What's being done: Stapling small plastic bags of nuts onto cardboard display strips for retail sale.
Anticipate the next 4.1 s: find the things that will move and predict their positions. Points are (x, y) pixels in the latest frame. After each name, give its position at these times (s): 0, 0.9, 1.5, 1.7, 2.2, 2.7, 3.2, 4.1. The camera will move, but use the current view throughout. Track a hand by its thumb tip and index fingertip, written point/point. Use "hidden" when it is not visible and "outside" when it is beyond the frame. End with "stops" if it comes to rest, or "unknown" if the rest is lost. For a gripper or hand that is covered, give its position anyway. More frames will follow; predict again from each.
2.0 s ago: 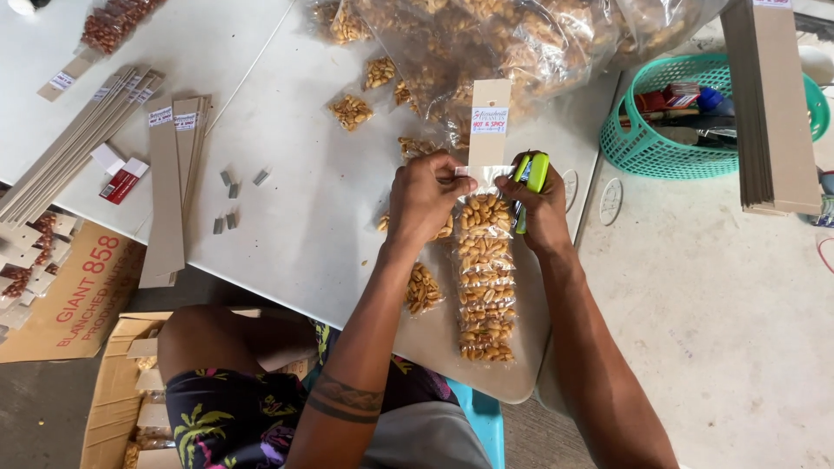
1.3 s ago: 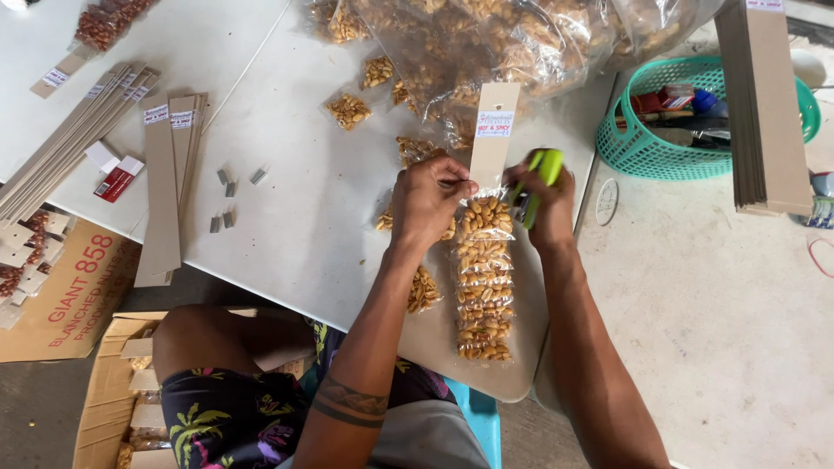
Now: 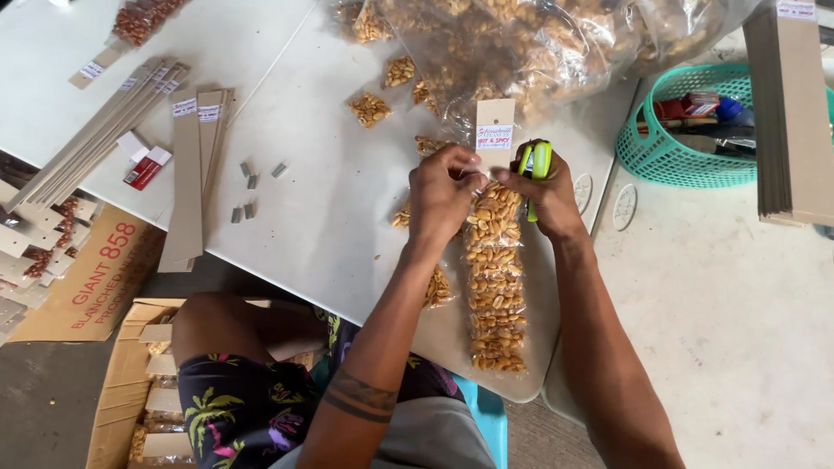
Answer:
lime green stapler: (534, 167) (541, 166) (575, 135) (568, 129) (524, 161) (534, 168) (545, 163) (613, 149)
small bag of nuts: (494, 206) (499, 205) (504, 211) (508, 217) (488, 212) (502, 217) hidden hidden
small bag of nuts: (367, 109) (367, 109) (367, 109) (367, 109) (376, 106) (471, 189) (498, 194) (504, 201)
left hand: (479, 177)/(478, 163) (486, 174)/(479, 161) (501, 177)/(493, 172) (506, 182)/(504, 175) (408, 122)/(384, 92) (463, 168)/(466, 158) (492, 176)/(488, 166) (519, 162)/(507, 166)
right hand: (490, 176)/(511, 161) (500, 164)/(522, 158) (608, 103)/(574, 111) (569, 94)/(544, 117) (481, 170)/(501, 158) (524, 145)/(521, 151) (509, 155)/(526, 153) (651, 118)/(626, 109)

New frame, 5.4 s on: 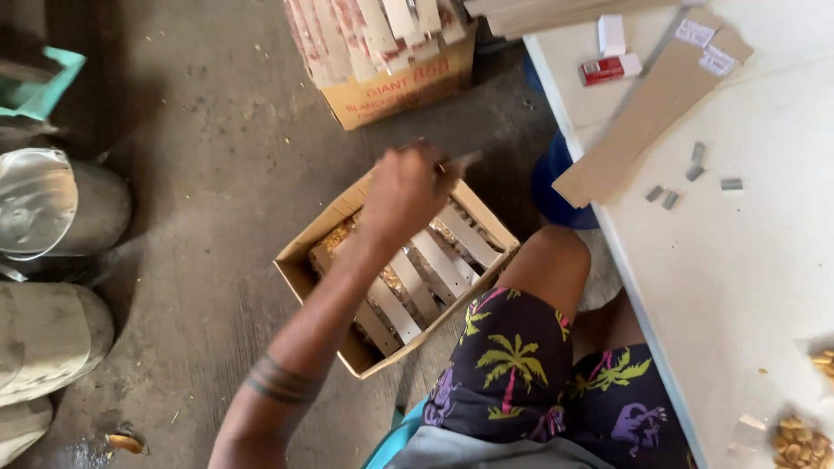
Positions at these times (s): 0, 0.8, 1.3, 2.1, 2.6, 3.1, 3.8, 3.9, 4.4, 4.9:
cardboard strip filled with nut bags: (456, 167) (455, 218) (436, 183) (436, 183) (436, 183) (436, 183) (436, 183) (436, 183) hidden hidden
labelled cardboard display strip: (635, 117) (635, 117) (642, 83) outside outside outside outside outside outside outside
small bag of nuts: (798, 443) (798, 443) (798, 443) (798, 443) outside outside outside outside outside outside
left hand: (453, 184)/(439, 184) (459, 213)/(429, 173) (604, 166)/(585, 121) outside outside outside outside outside outside outside

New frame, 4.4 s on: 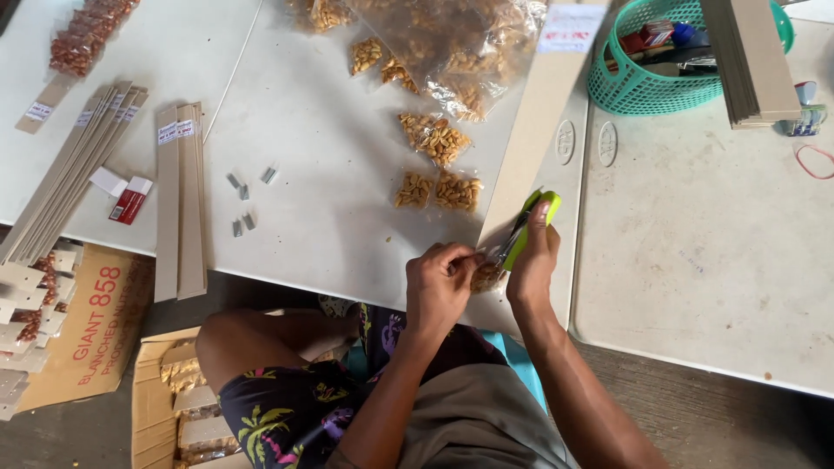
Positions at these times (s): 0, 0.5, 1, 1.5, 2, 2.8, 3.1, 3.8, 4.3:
lime green stapler: (528, 225) (526, 188) (581, 173) (570, 185) (565, 172) (563, 166) (569, 162) (517, 177) (512, 178)
labelled cardboard display strip: (537, 128) (464, 96) (607, 103) (606, 127) (584, 100) (547, 80) (543, 83) (480, 97) (463, 103)
small bag of nuts: (486, 274) (488, 257) (517, 218) (512, 234) (513, 230) (523, 232) (517, 227) (488, 243) hidden
small bag of nuts: hidden hidden hidden hidden hidden hidden hidden (428, 230) (478, 229)
bunch of small nut bags: hidden hidden hidden (457, 14) (418, 129) (403, 200) (398, 192) stops
left hand: (474, 254)/(477, 261) (474, 235)/(466, 227) (418, 101)/(385, 58) (463, 67)/(429, 4) (443, 187)/(449, 115) (493, 223)/(488, 192) (448, 224)/(454, 207) (411, 207)/(414, 204) (470, 205)/(458, 192)
right hand: (554, 204)/(522, 214) (486, 211)/(495, 197) (539, 176)/(555, 175) (539, 192)/(547, 190) (530, 182)/(541, 183) (525, 188)/(542, 187) (527, 181)/(544, 186) (477, 198)/(497, 199) (475, 200)/(485, 191)

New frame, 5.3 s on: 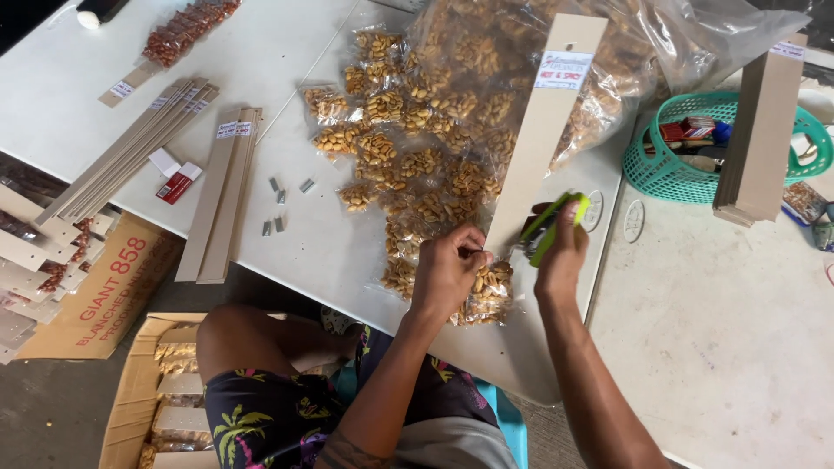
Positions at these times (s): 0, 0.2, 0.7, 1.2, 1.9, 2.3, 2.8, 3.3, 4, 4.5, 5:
lime green stapler: (554, 225) (534, 226) (581, 200) (565, 206) (555, 214) (554, 214) (580, 201) (551, 196) (531, 213) stops
labelled cardboard display strip: (537, 146) (537, 140) (557, 117) (533, 141) (509, 147) (509, 143) (530, 145) (525, 134) (511, 152) (501, 152) (489, 153)
small bag of nuts: (491, 281) (494, 281) (533, 260) (522, 268) hidden hidden hidden hidden hidden hidden hidden
small bag of nuts: (485, 311) (485, 311) (485, 311) (484, 329) (508, 261) (508, 259) (520, 256) (527, 256) (508, 260) (500, 266) hidden
small bag of nuts: (354, 197) (354, 197) (354, 197) (354, 197) (354, 197) (354, 197) (354, 197) (354, 197) (354, 197) (395, 216) (487, 247)
left hand: (492, 257)/(484, 248) (494, 261)/(488, 252) (508, 268)/(492, 240) (475, 307)/(477, 314) (512, 237)/(498, 228) (511, 238)/(498, 231) (517, 237)/(504, 230) (515, 237)/(506, 226) (361, 287)/(376, 273) (393, 211)/(396, 204) (480, 226)/(470, 215)
right hand: (577, 201)/(534, 211) (552, 199)/(529, 213) (542, 214)/(557, 211) (530, 219)/(542, 221) (515, 222)/(529, 213) (514, 223)/(528, 213) (609, 172)/(571, 187) (547, 150)/(522, 169) (495, 222)/(513, 222) (491, 222)/(507, 218) (490, 219)/(503, 205)

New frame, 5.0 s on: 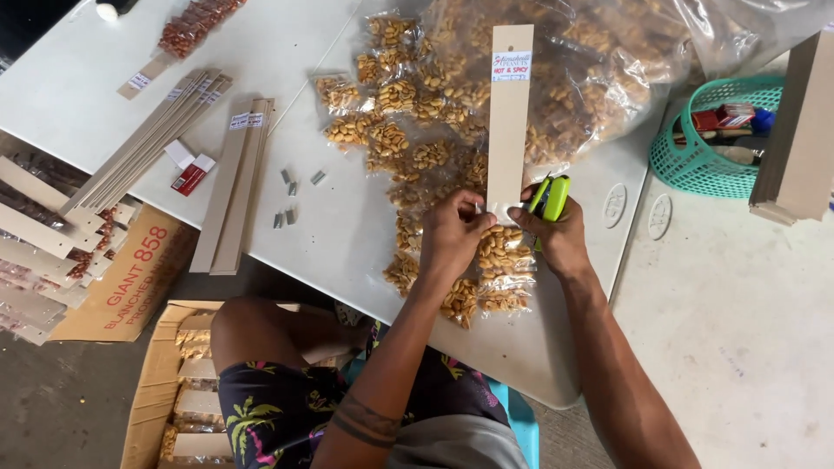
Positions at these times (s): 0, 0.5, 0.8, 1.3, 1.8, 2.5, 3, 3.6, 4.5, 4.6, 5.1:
lime green stapler: (549, 202) (563, 185) (542, 173) (546, 193) (553, 195) (557, 194) (563, 161) (571, 177) (576, 188) stops
labelled cardboard display strip: (507, 143) (517, 139) (535, 136) (508, 153) (513, 152) (512, 152) (525, 148) (521, 147) (537, 157) (536, 153) (532, 158)
small bag of nuts: hidden hidden hidden (397, 182) (445, 217) (508, 229) (512, 232) (514, 231) (523, 232) hidden hidden
small bag of nuts: hidden hidden hidden hidden hidden (398, 190) (398, 190) (403, 200) (410, 215) (489, 235) (518, 217)
left hand: (496, 220)/(486, 208) (498, 218)/(491, 215) (503, 230)/(501, 224) (389, 213)/(397, 173) (428, 196)/(425, 195) (499, 205)/(494, 194) (502, 203)/(502, 197) (450, 210)/(429, 172) (408, 191)/(413, 190) (480, 203)/(481, 192) (514, 191)/(508, 177)
right hand: (507, 212)/(521, 198) (582, 152)/(552, 168) (539, 147)/(518, 183) (510, 212)/(519, 196) (516, 194)/(529, 186) (515, 194)/(532, 191) (579, 124)/(549, 151) (527, 183)/(544, 176) (536, 182)/(554, 175) (535, 180)/(551, 177) (532, 187)/(548, 179)

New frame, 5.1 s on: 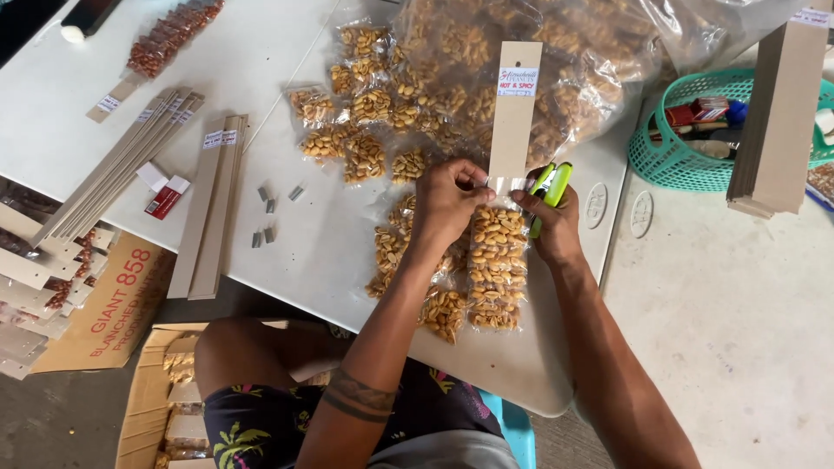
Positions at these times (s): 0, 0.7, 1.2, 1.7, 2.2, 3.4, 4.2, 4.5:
lime green stapler: (549, 190) (572, 166) (584, 171) (557, 165) (553, 197) (587, 182) (565, 170) (630, 173)
labelled cardboard display strip: (508, 163) (514, 164) (515, 164) (519, 161) (518, 209) (527, 205) stops
small bag of nuts: (498, 223) (502, 229) (505, 232) (509, 245) (513, 252) hidden hidden hidden
small bag of nuts: hidden hidden hidden hidden (418, 211) (518, 241) (528, 242) (527, 245)
left hand: (493, 197)/(485, 183) (497, 200)/(494, 186) (495, 204)/(492, 193) (500, 212)/(495, 199) (422, 267)/(440, 234) (515, 211)/(510, 202) stops
right hand: (511, 192)/(526, 182) (603, 132)/(567, 151) (617, 142)/(580, 151) (540, 94)/(548, 123) (509, 209)/(525, 210) (615, 150)/(576, 166) (624, 128)/(591, 143) (676, 146)/(626, 158)

